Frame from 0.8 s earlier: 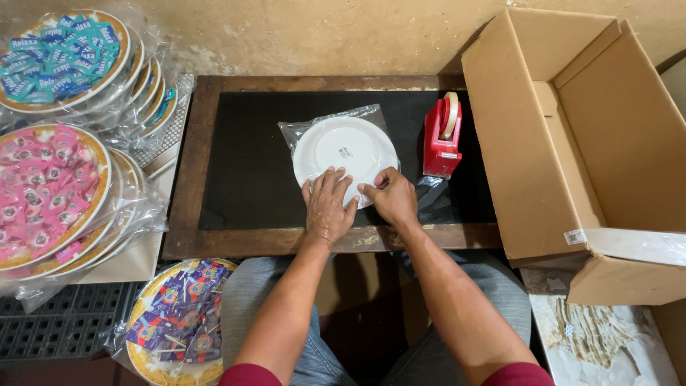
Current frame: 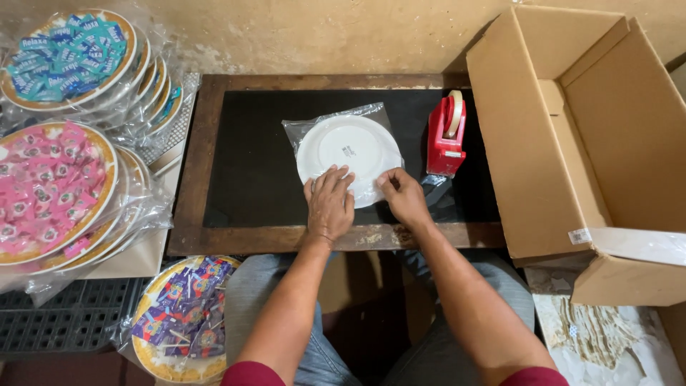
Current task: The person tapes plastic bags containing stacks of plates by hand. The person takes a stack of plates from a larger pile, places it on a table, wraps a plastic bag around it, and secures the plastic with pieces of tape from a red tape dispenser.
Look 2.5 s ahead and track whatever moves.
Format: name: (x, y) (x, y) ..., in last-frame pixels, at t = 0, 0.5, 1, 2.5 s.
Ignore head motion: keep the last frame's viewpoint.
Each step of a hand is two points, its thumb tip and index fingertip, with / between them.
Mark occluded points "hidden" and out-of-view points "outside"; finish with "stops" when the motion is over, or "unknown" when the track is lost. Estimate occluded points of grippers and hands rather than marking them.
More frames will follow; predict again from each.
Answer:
left hand: (351, 192)/(355, 178) (350, 207)/(338, 178) (362, 217)/(347, 185) (353, 204)/(344, 187)
right hand: (382, 182)/(382, 183) (388, 193)/(383, 180) (396, 191)/(382, 167) (466, 154)/(469, 153)

